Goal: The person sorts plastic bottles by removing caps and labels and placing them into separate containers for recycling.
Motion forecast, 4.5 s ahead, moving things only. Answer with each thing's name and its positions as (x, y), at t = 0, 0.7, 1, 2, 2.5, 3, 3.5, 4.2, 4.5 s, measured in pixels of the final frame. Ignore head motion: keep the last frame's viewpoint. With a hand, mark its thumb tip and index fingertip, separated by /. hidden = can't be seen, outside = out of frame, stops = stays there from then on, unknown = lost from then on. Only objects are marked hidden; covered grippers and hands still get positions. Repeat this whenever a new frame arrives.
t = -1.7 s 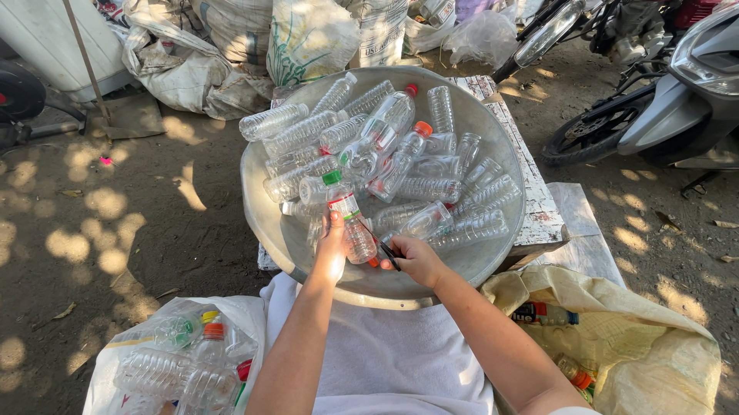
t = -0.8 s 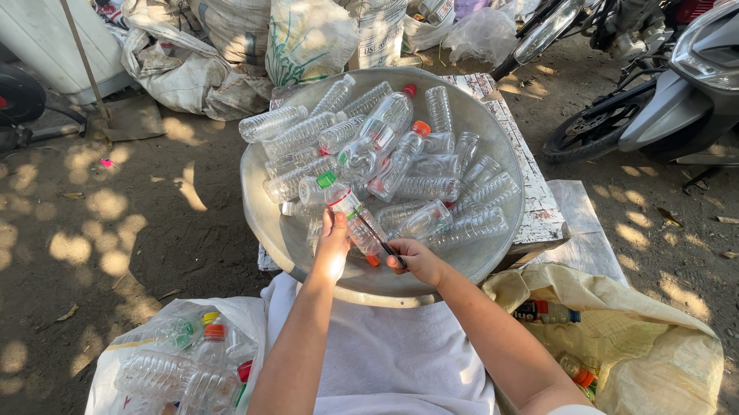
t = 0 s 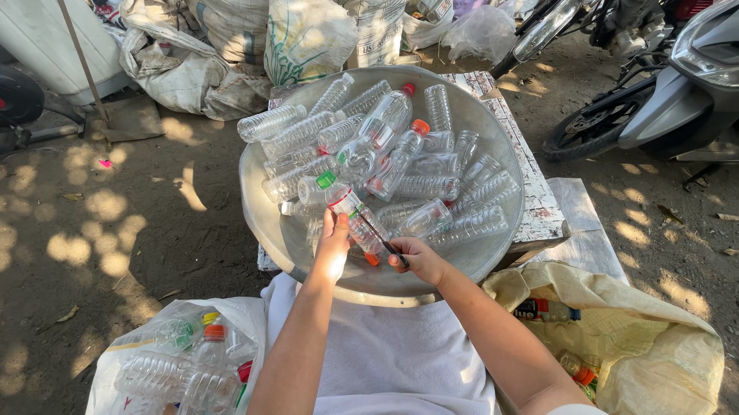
left hand: (346, 211)/(335, 198) (341, 211)/(330, 199) (343, 212)/(333, 199) (351, 213)/(341, 200) (350, 213)/(341, 199) (357, 214)/(347, 199) (358, 211)/(348, 196) (345, 214)/(340, 200) (322, 210)/(332, 201)

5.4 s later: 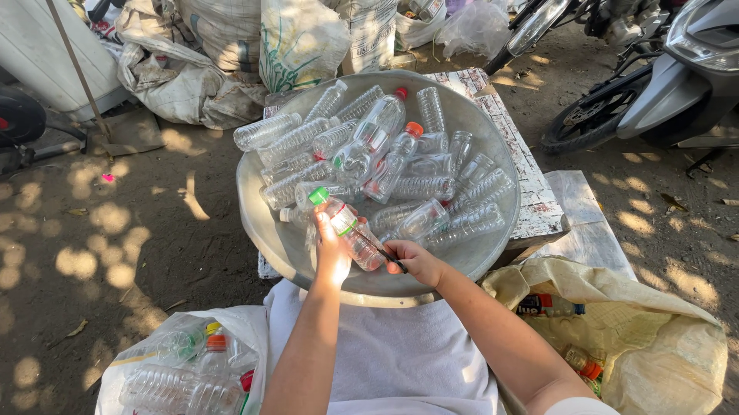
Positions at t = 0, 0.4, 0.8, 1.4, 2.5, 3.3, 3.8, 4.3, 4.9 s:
clear plastic bottle with green cap and red-white label: (349, 229) (356, 220) (352, 220) (350, 218) (329, 214) (339, 228) (345, 226) stops
black-handled scissors: (381, 249) (384, 243) (381, 242) (380, 240) (392, 235) (376, 255) stops
left hand: (315, 213)/(333, 203) (335, 202)/(355, 198) (322, 207)/(341, 197) (323, 213)/(324, 195) (310, 210)/(296, 197) (310, 211)/(309, 204) (317, 209)/(317, 203) stops
right hand: (383, 267)/(389, 265) (387, 258)/(398, 262) (386, 256)/(397, 261) (391, 249)/(396, 259) (388, 251)/(392, 251) (388, 272)/(391, 279) (385, 267)/(389, 273) (381, 269)/(391, 271) (377, 269)/(392, 270)

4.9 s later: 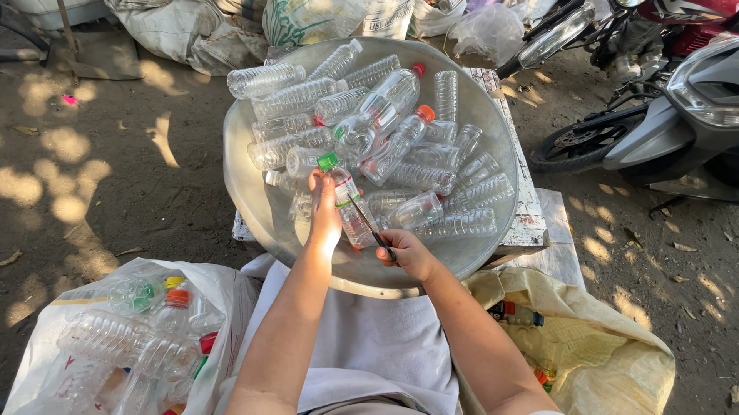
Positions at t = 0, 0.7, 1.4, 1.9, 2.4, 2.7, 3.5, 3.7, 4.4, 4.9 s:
clear plastic bottle with green cap and red-white label: (349, 202) (349, 203) (350, 198) (354, 201) (355, 201) (354, 201) (354, 202) (353, 203) (354, 203) (369, 187)
black-handled scissors: (374, 233) (374, 232) (379, 228) (382, 229) (382, 229) (380, 228) (383, 229) (383, 229) (382, 227) (390, 218)
left hand: (324, 180)/(326, 168) (325, 182)/(325, 168) (333, 180)/(326, 168) (334, 179)/(329, 169) (336, 177)/(330, 168) (338, 177)/(329, 167) (338, 177)/(333, 169) (338, 176)/(334, 168) (331, 177)/(343, 159) (363, 184)/(363, 166)
right hand: (373, 250)/(386, 255) (375, 247)/(388, 257) (378, 243)/(390, 247) (379, 245)/(393, 250) (378, 246)/(394, 252) (377, 245)/(394, 252) (386, 243)/(393, 249) (384, 244)/(392, 250) (390, 242)/(392, 251) (392, 232)/(395, 242)

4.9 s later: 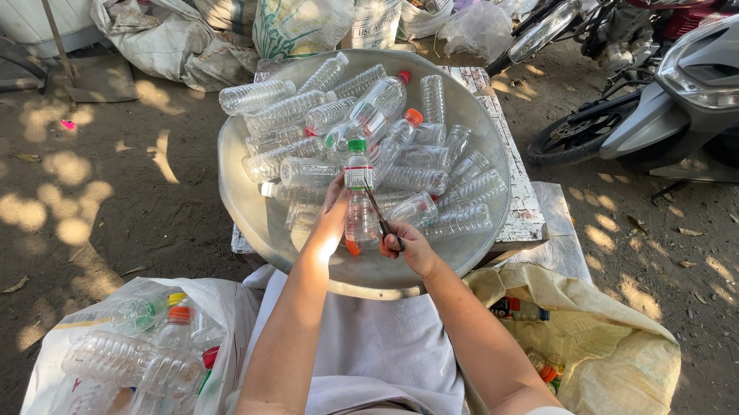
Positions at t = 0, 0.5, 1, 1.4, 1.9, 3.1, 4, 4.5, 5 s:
left hand: (352, 189)/(353, 172) (354, 193)/(339, 167) (353, 193)/(337, 166) (358, 198)/(348, 179) (362, 198)/(352, 181) (356, 192)/(349, 175) (356, 192)/(346, 167) (359, 192)/(339, 165) (358, 191)/(336, 163)

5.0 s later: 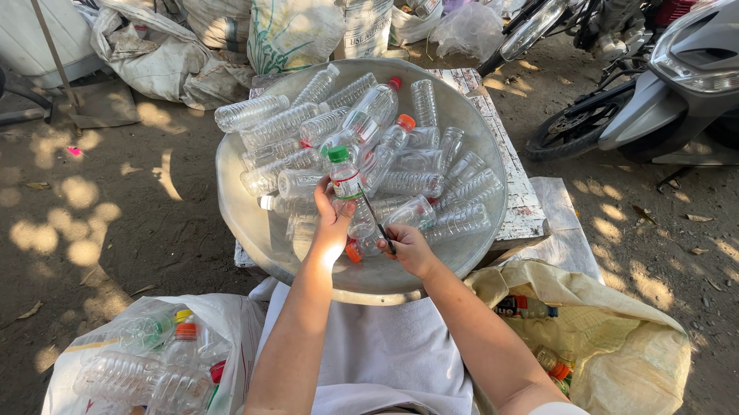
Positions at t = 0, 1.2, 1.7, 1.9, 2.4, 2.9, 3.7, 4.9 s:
clear plastic bottle with green cap and red-white label: (350, 195) (340, 199) (350, 201) (355, 206) (345, 200) (346, 201) (358, 208) (363, 209)
black-handled scissors: (378, 224) (376, 225) (376, 228) (370, 232) (402, 226) (403, 257) hidden hidden
left hand: (353, 198)/(330, 172) (353, 195)/(327, 173) (341, 191)/(334, 183) (351, 196)/(342, 191) (348, 196)/(342, 199) (348, 197)/(340, 200) (353, 199)/(345, 204) (355, 202)/(351, 207)
right hand: (373, 239)/(392, 249) (369, 243)/(380, 240) (366, 243)/(368, 235) (363, 250)/(370, 237) (393, 247)/(407, 232) (428, 264)/(423, 253) (343, 230)/(356, 201) (356, 236)/(366, 197)

